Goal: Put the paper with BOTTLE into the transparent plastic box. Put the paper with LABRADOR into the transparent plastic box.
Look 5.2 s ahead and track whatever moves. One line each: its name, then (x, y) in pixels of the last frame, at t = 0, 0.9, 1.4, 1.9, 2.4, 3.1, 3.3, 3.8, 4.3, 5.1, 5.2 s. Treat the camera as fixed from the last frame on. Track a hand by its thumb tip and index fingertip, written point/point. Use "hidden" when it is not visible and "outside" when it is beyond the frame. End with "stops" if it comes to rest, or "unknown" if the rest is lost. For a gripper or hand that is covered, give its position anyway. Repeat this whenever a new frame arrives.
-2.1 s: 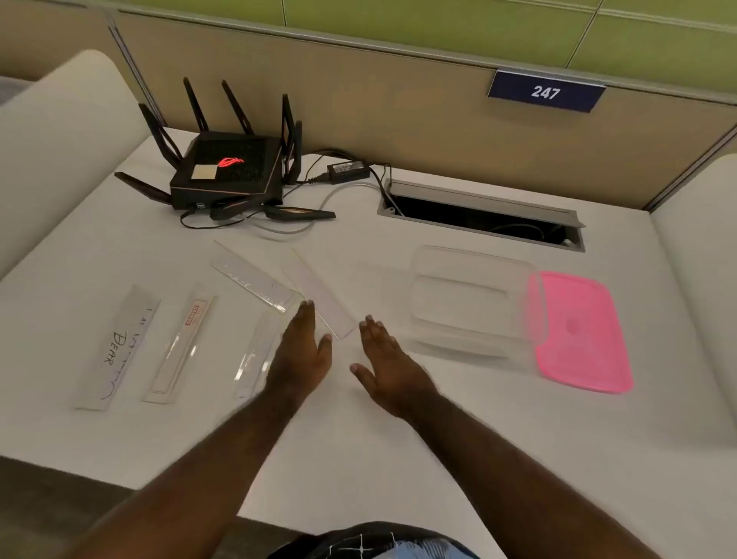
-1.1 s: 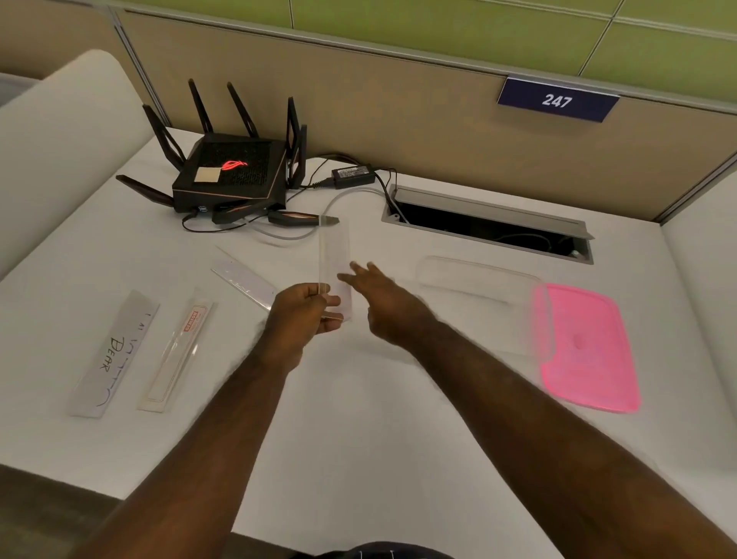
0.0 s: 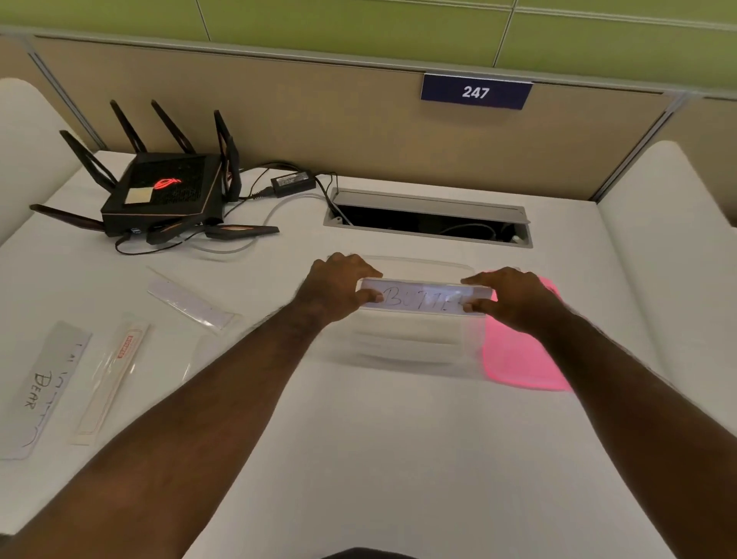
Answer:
BOTTLE paper in clear holder: (424, 296) (412, 334) stops
LABRADOR paper in clear holder: (205, 355) (205, 355) (205, 355) (200, 370) (194, 385) (208, 368) (250, 339) (388, 278) (419, 302) (414, 313) (410, 313)
left hand: (381, 293)/(378, 273) (367, 326)/(364, 308) (357, 273)/(356, 260) (215, 366)/(183, 341) (166, 422)/(166, 413) (149, 381)/(170, 372) (194, 346)/(210, 335) (344, 289)/(343, 257) (386, 298)/(382, 276) (380, 297)/(378, 287) (380, 289)/(381, 279)
right hand: (464, 305)/(466, 282) (449, 332)/(459, 314) (419, 275)/(422, 259) (259, 339)/(249, 298) (229, 413)/(199, 367) (257, 336)/(229, 295) (297, 324)/(276, 282) (425, 285)/(425, 252) (451, 312)/(466, 290) (447, 307)/(455, 298) (440, 299)/(449, 289)

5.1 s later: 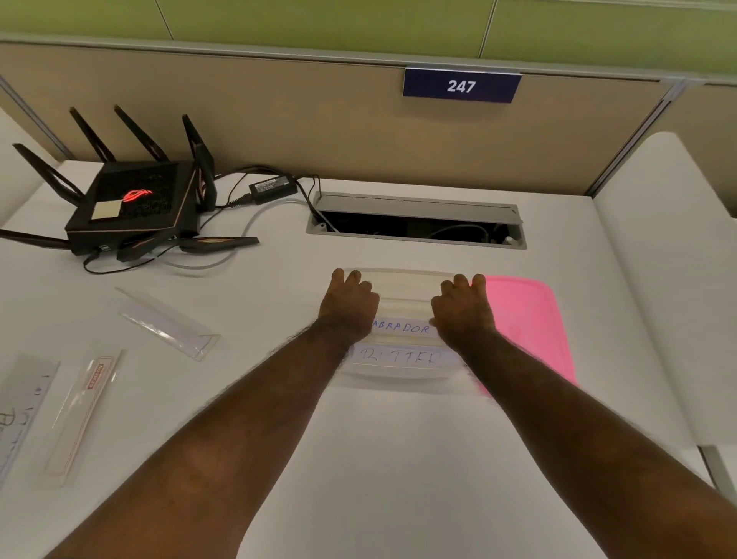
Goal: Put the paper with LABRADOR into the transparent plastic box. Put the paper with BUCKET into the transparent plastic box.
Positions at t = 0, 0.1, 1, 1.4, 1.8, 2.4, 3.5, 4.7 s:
BUCKET paper in clear holder: (167, 324) (167, 324) (167, 324) (156, 317) (155, 315) (209, 344) (407, 303) (395, 326)
left hand: (367, 311)/(364, 300) (366, 304)/(367, 292) (169, 343)/(139, 327) (181, 338)/(193, 340) (174, 344)/(178, 345) (136, 385)/(162, 375) (357, 302)/(351, 278) (284, 311)/(276, 282)
right hand: (438, 320)/(446, 310) (430, 311)/(439, 301) (226, 326)/(214, 295) (214, 351)/(192, 331) (211, 354)/(176, 341) (258, 325)/(221, 282) (444, 311)/(453, 284) (353, 277)/(356, 251)

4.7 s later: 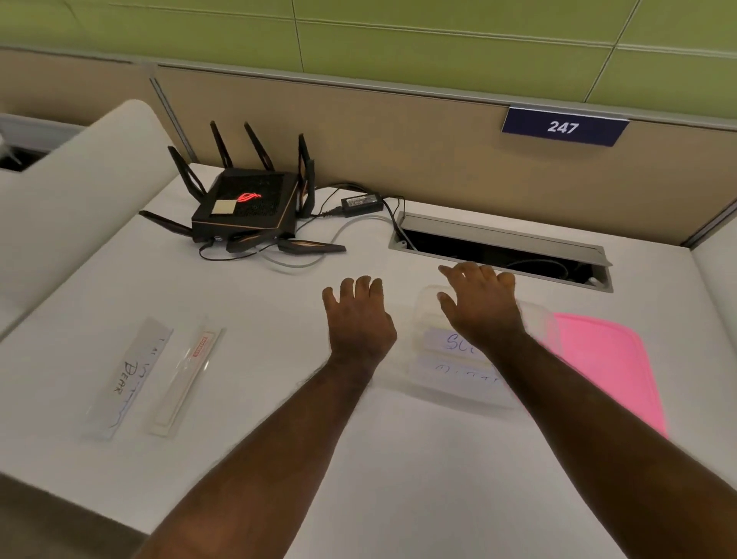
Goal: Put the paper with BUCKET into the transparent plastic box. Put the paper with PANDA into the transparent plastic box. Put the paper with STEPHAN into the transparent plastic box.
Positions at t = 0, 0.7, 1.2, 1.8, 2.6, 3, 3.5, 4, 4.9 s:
PANDA paper in clear holder: (187, 379) (187, 379) (177, 368) (255, 343) (485, 341) (485, 366) (481, 378) stops
left hand: (377, 315)/(372, 288) (189, 424)/(157, 391) (155, 414)/(161, 404) (222, 356)/(231, 346) (438, 330)/(434, 314) (445, 354)/(432, 340) (443, 334)/(445, 325) (299, 334)/(274, 300) (112, 424)/(74, 400)
right hand: (444, 293)/(448, 270) (249, 377)/(237, 340) (213, 391)/(190, 357) (313, 331)/(290, 299) (517, 351)/(525, 328) (517, 376)/(527, 353) (499, 355)/(511, 337) (384, 297)/(382, 276) (157, 405)/(141, 363)

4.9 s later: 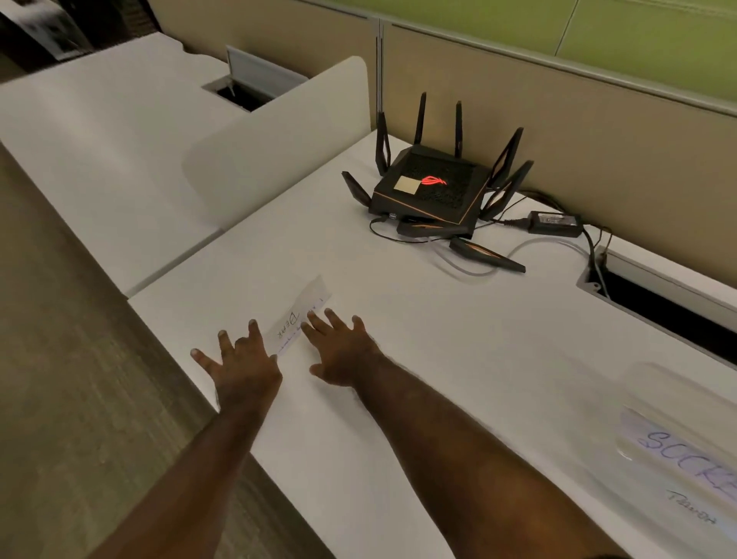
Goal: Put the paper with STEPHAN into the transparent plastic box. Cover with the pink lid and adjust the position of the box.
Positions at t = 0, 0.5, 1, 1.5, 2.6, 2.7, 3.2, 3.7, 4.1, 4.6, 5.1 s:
STEPHN / BEAR paper in clear holder: (289, 324) (324, 322) (466, 339) outside outside outside outside outside outside stops
left hand: (271, 366)/(249, 332) (295, 342)/(308, 338) (427, 329)/(432, 316) (632, 366)/(629, 370) (716, 444)/(703, 403) (723, 450)/(722, 402) (677, 446)/(679, 399) (652, 442)/(651, 410) outside outside outside
right hand: (311, 366)/(306, 319) (360, 335)/(340, 294) (508, 350)/(498, 310) outside outside outside outside outside/(732, 455) outside outside outside

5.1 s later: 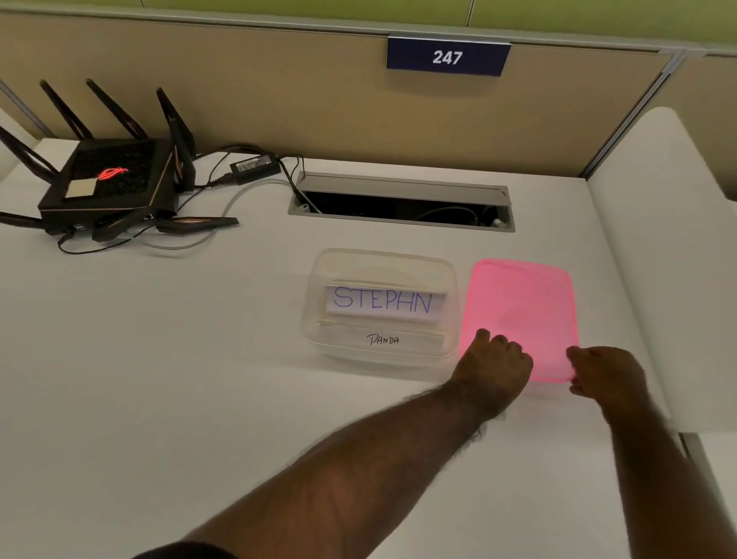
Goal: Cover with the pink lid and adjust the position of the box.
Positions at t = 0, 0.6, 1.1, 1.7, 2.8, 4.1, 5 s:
pink plastic lid: (521, 319) (515, 263) (379, 298) stops
left hand: (495, 385)/(503, 379) (459, 274)/(454, 264) (308, 295)/(308, 305) (310, 287)/(310, 289) (315, 328)/(313, 328) (323, 256)/(328, 253) (312, 322)/(308, 337)
right hand: (573, 352)/(569, 366) (575, 255)/(585, 250) (440, 274)/(462, 274) (438, 278)/(463, 279) (442, 313)/(459, 309) (445, 334)/(453, 318) (447, 340)/(454, 326)

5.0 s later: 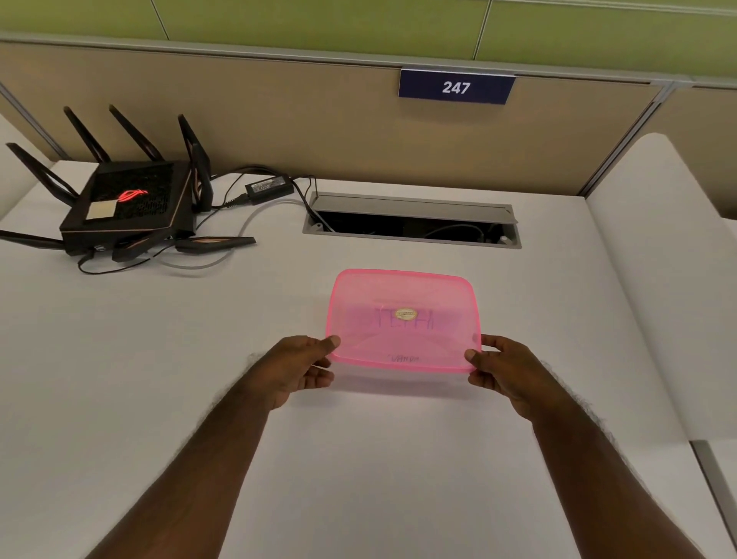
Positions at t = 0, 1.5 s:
pink plastic lid: (404, 319) (393, 333)
transparent plastic box: (404, 334) (392, 350)
left hand: (337, 339)/(331, 354) (322, 355)/(314, 367)
right hand: (466, 354)/(471, 341) (460, 371)/(462, 361)

